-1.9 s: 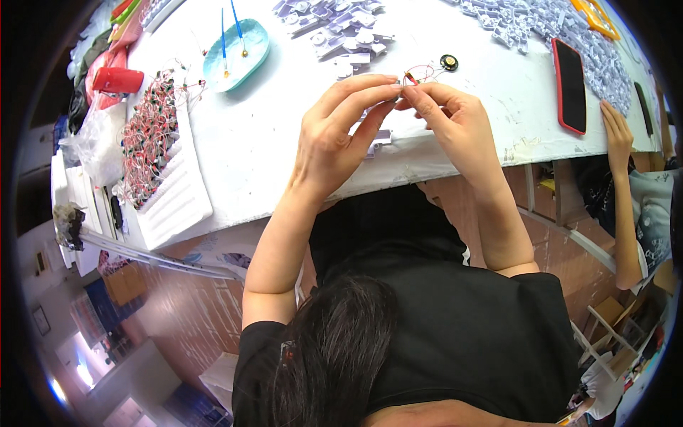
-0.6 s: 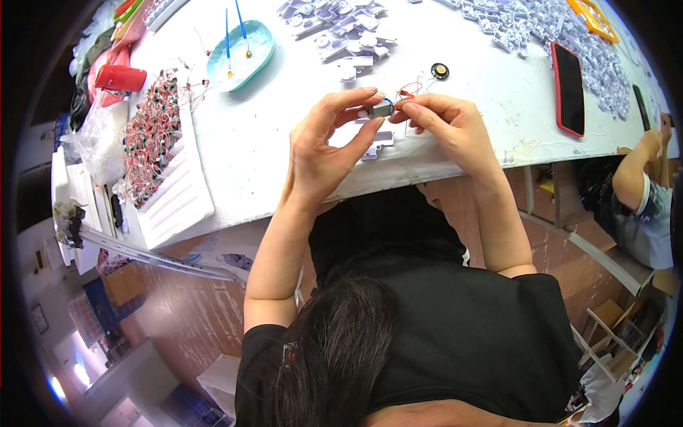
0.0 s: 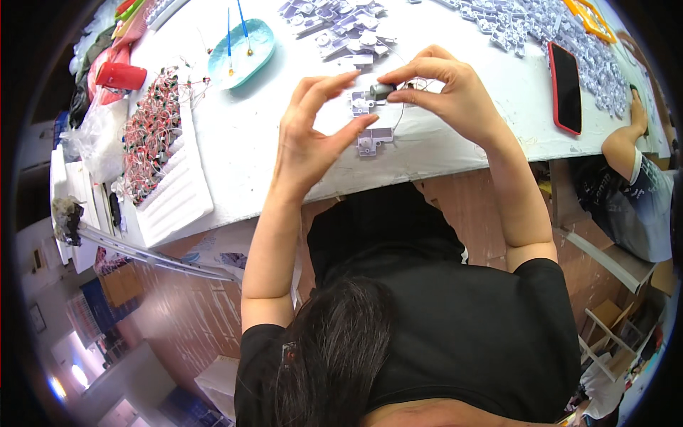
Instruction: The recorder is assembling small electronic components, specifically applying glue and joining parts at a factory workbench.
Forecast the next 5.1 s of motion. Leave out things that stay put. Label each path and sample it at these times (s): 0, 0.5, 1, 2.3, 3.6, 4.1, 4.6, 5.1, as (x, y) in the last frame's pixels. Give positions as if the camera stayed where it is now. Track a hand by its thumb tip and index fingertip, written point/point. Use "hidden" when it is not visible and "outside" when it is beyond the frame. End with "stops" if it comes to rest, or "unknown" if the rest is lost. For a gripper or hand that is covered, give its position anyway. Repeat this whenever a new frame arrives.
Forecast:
small grey motor with red wires and speaker: (382, 92) (369, 93) stops
left hand: (367, 116)/(357, 77) (353, 122)/(349, 92) (357, 123)/(350, 96) (356, 121)/(347, 96) (144, 205)/(143, 203) (152, 180)/(149, 179) (125, 209)/(128, 206) (123, 211)/(125, 205)
right hand: (392, 101)/(381, 81) (379, 99)/(371, 84) (383, 103)/(380, 91) (392, 96)/(379, 91) (481, 128)/(472, 111) stops

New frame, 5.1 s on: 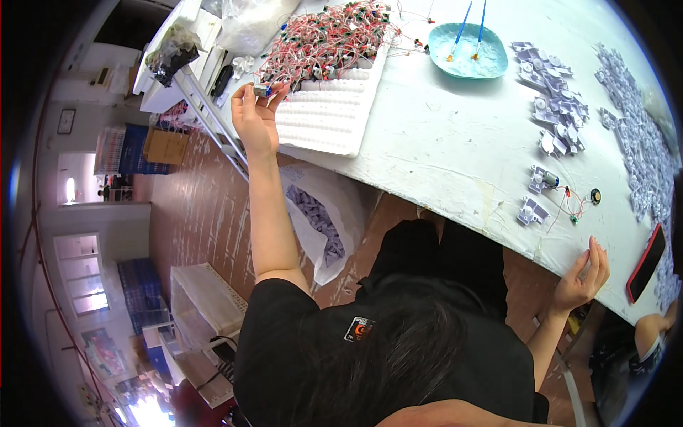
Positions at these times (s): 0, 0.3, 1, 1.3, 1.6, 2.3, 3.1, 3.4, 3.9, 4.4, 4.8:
small grey motor with red wires and speaker: (261, 92) (254, 107) (261, 91) (260, 93) (257, 100) (570, 214) (558, 234) (554, 240) (549, 243) stops
left hand: (249, 87)/(255, 83) (239, 94)/(251, 86) (292, 88)/(286, 88) (280, 88)/(274, 89) (281, 74)/(274, 72) (578, 225)/(590, 207) (556, 240)/(562, 223) (542, 239)/(548, 224) (530, 240)/(541, 229) (532, 238)/(539, 227) (528, 235)/(536, 224)
right hand: (589, 252)/(594, 238) (588, 252)/(592, 238) (587, 252)/(592, 239) (585, 251)/(590, 237) (587, 258)/(592, 245) (590, 236)/(598, 217) (552, 250)/(566, 240) (545, 248)/(557, 239) (540, 252)/(552, 240) (544, 260)/(547, 243) (551, 256)/(561, 241)

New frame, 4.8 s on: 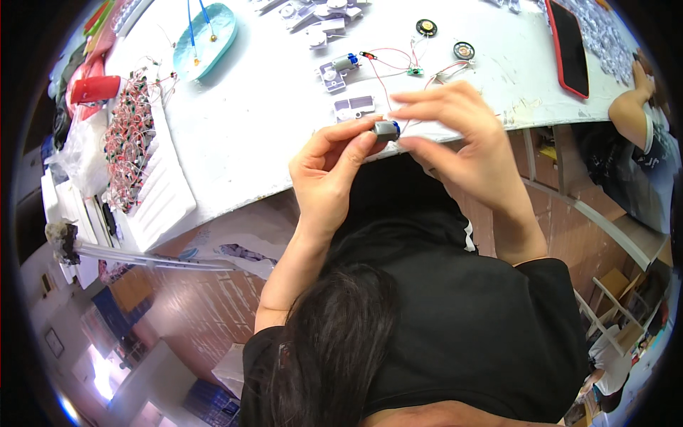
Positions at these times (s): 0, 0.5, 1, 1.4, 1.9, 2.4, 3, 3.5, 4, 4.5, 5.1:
small grey motor with red wires and speaker: (386, 130) (381, 101) (344, 128) (348, 129) (349, 129) (338, 120) stops
pale lavender plastic gearbox housing: (352, 108) (349, 112) (337, 140) (338, 142) (336, 140) (324, 134) stops
thin blue glue brush: (192, 32) (192, 32) (192, 32) (192, 32) (192, 32) (192, 32) (200, 30) (151, 57) (157, 59) (161, 72) (157, 88)
left hand: (365, 137)/(368, 118) (347, 130)/(342, 94) (335, 157)/(330, 123) (336, 159)/(332, 127) (332, 159)/(325, 117) (168, 44)/(169, 39) (196, 9)/(187, 14) (151, 57)/(148, 58) (155, 55)/(153, 61) (153, 72)/(153, 78) (157, 94)/(153, 98)
right hand: (411, 135)/(401, 112) (399, 110)/(392, 93) (364, 135)/(355, 125) (367, 140)/(358, 132) (367, 147)/(356, 129) (372, 129)/(350, 121) (366, 132)/(348, 123) stops

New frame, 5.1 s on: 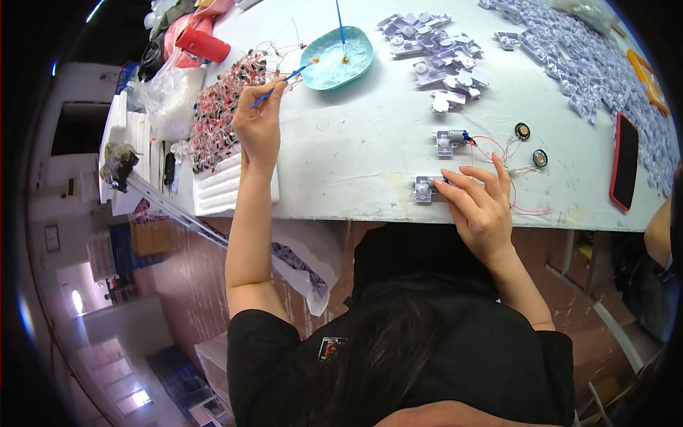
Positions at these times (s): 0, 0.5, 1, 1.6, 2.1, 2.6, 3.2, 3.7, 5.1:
thin blue glue brush: (284, 81) (279, 115) (269, 113) (276, 116) (267, 115) (261, 124) (262, 135) (256, 140) (243, 146)
left hand: (281, 86)/(276, 89) (276, 127)/(269, 128) (267, 124)/(261, 126) (274, 125)/(270, 124) (258, 125)/(256, 128) (247, 128)/(247, 135) (252, 144)/(249, 147) (245, 150)/(242, 152) (229, 157)/(227, 161)

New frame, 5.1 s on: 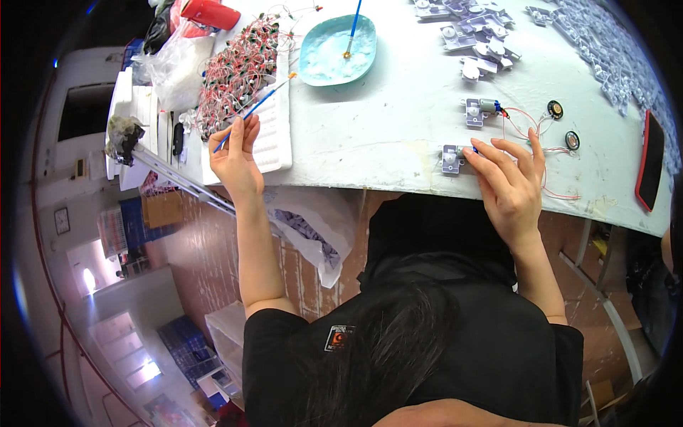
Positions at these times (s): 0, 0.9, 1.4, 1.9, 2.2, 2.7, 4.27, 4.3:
thin blue glue brush: (253, 110) (246, 120) (279, 104) (368, 157) (402, 164) (416, 151) (424, 196) (424, 199)
left hand: (237, 123)/(236, 127) (232, 136)/(231, 139) (242, 127)/(252, 119) (341, 151)/(331, 139) (412, 158)/(399, 148) (429, 144)/(419, 134) (428, 198)/(423, 186) (430, 204)/(429, 194)

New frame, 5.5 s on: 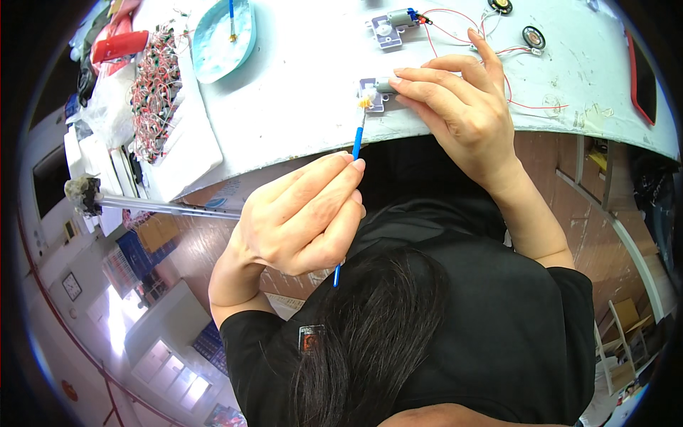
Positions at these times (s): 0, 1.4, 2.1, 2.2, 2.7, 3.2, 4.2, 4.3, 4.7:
thin blue glue brush: (352, 176) (287, 164) (327, 76) (331, 78) (337, 101) (353, 79) (350, 98) (358, 89) (351, 91)
left hand: (348, 187)/(346, 198) (296, 202)/(261, 195) (330, 83)/(311, 67) (344, 83)/(319, 75) (352, 102)/(331, 92) (363, 85)/(354, 68) (362, 109)/(351, 90) (368, 102)/(359, 83) (361, 99)/(353, 82)

